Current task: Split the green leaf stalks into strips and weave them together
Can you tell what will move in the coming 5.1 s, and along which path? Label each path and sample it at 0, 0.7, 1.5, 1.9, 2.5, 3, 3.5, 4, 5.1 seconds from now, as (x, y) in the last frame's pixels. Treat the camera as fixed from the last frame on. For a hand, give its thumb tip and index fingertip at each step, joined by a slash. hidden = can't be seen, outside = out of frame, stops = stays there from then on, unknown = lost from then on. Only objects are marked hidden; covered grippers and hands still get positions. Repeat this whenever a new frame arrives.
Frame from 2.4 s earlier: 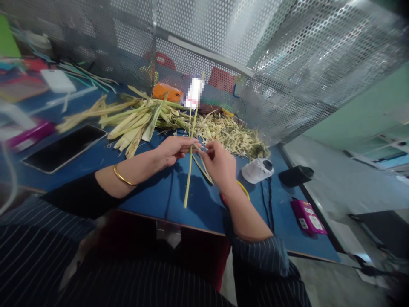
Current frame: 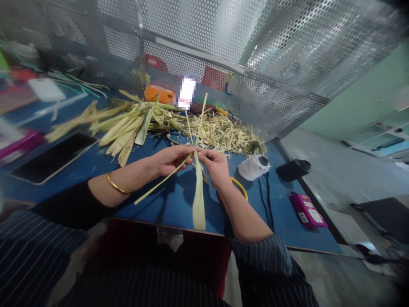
woven green leaf strips: (195, 153) (191, 154) (199, 160) (197, 160) (191, 151) (201, 162) (189, 159) (187, 151) (198, 157)
left hand: (195, 149)/(200, 150) (196, 147)/(196, 150) (201, 160)/(203, 161) (201, 157)/(200, 161) (193, 146)/(193, 147) (203, 158)/(201, 161) unknown
right hand: (196, 154)/(197, 159) (192, 160)/(194, 171) (202, 151)/(204, 158) (203, 148)/(202, 158) (198, 161)/(197, 169) (212, 147)/(211, 145) (192, 168)/(190, 169) (186, 172)/(180, 168) (201, 154)/(203, 160)

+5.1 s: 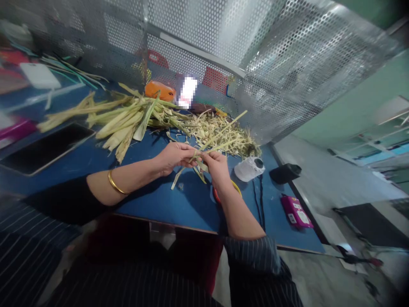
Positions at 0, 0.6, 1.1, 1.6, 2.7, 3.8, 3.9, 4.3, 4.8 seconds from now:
woven green leaf strips: (197, 156) (197, 155) (193, 160) (195, 160) (189, 154) (202, 157) (198, 152) stops
left hand: (201, 153)/(200, 156) (200, 154)/(203, 156) (198, 162)/(199, 163) (194, 160)/(194, 160) (195, 150)/(194, 152) (205, 162)/(203, 162) (202, 154)/(200, 156) (199, 146)/(196, 150) (201, 149)/(197, 150)
right hand: (200, 153)/(202, 160) (198, 154)/(203, 165) (200, 158)/(194, 156) (201, 157)/(196, 158) (196, 163)/(189, 162) (209, 151)/(211, 159) (208, 151)/(210, 151) (207, 157)/(200, 153) (214, 156)/(216, 171)

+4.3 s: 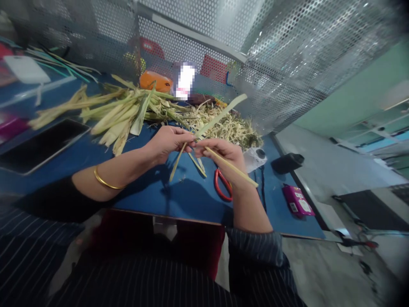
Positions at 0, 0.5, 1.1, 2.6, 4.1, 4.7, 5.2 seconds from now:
woven green leaf strips: (195, 140) (196, 143) (199, 146) (203, 175) (189, 146) (191, 141) (194, 137)
left hand: (199, 138)/(195, 142) (200, 141)/(196, 142) (200, 146)/(199, 149) (200, 186)/(196, 190) (198, 141)/(197, 144) (195, 140)/(198, 138) (194, 133)/(198, 138)
right hand: (207, 149)/(200, 145) (214, 147)/(217, 163) (204, 149)/(207, 163) (228, 132)/(225, 143) (190, 157)/(187, 157) (189, 166)/(186, 169) (198, 148)/(200, 149)

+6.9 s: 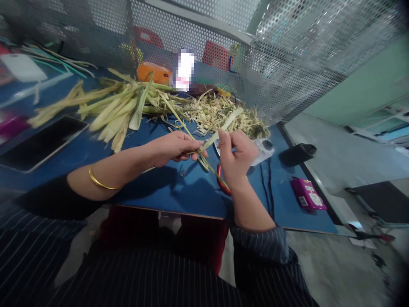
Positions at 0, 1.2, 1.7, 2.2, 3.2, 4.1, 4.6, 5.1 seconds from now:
woven green leaf strips: (200, 151) (197, 135) (195, 133) (194, 130) (197, 128) (192, 136) (198, 144) (203, 152)
left hand: (209, 148)/(201, 161) (199, 127)/(199, 140) (201, 129)/(199, 137) (196, 124)/(199, 133) (197, 122)/(190, 135) (197, 129)/(195, 134) (203, 145)/(200, 152) (207, 158)/(200, 164)
right hand: (217, 131)/(216, 147) (209, 136)/(209, 143) (202, 140)/(200, 146) (205, 140)/(205, 133) (204, 143)/(204, 150) (197, 142)/(202, 152) (210, 138)/(207, 133) (204, 146)/(201, 146)

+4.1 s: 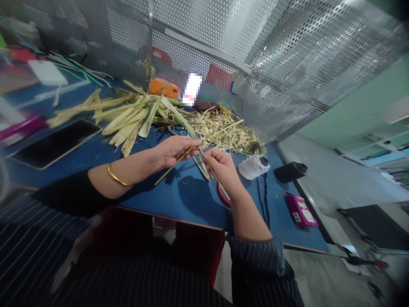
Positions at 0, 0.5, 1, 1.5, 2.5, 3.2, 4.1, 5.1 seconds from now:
woven green leaf strips: (199, 148) (204, 155) (208, 163) (202, 170) (198, 164) (194, 162) (192, 147) (206, 154)
left hand: (204, 142)/(201, 145) (209, 156)/(205, 162) (212, 168)/(204, 173) (207, 173)/(201, 178) (202, 167)/(196, 172) (197, 166)/(193, 169) (193, 144)/(197, 143) (206, 150)/(208, 153)
right hand: (203, 153)/(207, 162) (215, 150)/(213, 146) (210, 158)/(206, 157) (228, 139)/(225, 146) (221, 146)/(219, 132) (223, 151)/(222, 156) (196, 164)/(196, 166) (211, 150)/(211, 152)

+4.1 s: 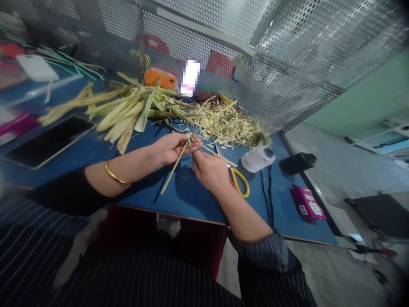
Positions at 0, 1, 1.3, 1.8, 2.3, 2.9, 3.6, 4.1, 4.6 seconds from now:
woven green leaf strips: (190, 141) (205, 148) (206, 147) (204, 143) (195, 142) (209, 148) (201, 142) stops
left hand: (192, 137)/(195, 136) (204, 143)/(206, 146) (204, 146)/(209, 145) (209, 145)/(208, 143) (200, 136)/(192, 132) (212, 155)/(211, 152) (205, 139)/(201, 142) (204, 138)/(197, 137) (207, 142)/(199, 142)
right hand: (195, 158)/(195, 161) (210, 142)/(211, 145) (213, 143)/(212, 147) (210, 142)/(211, 146) (199, 154)/(191, 149) (213, 142)/(216, 153) (212, 144)/(211, 147) (219, 137)/(215, 139) (218, 141)/(216, 152)

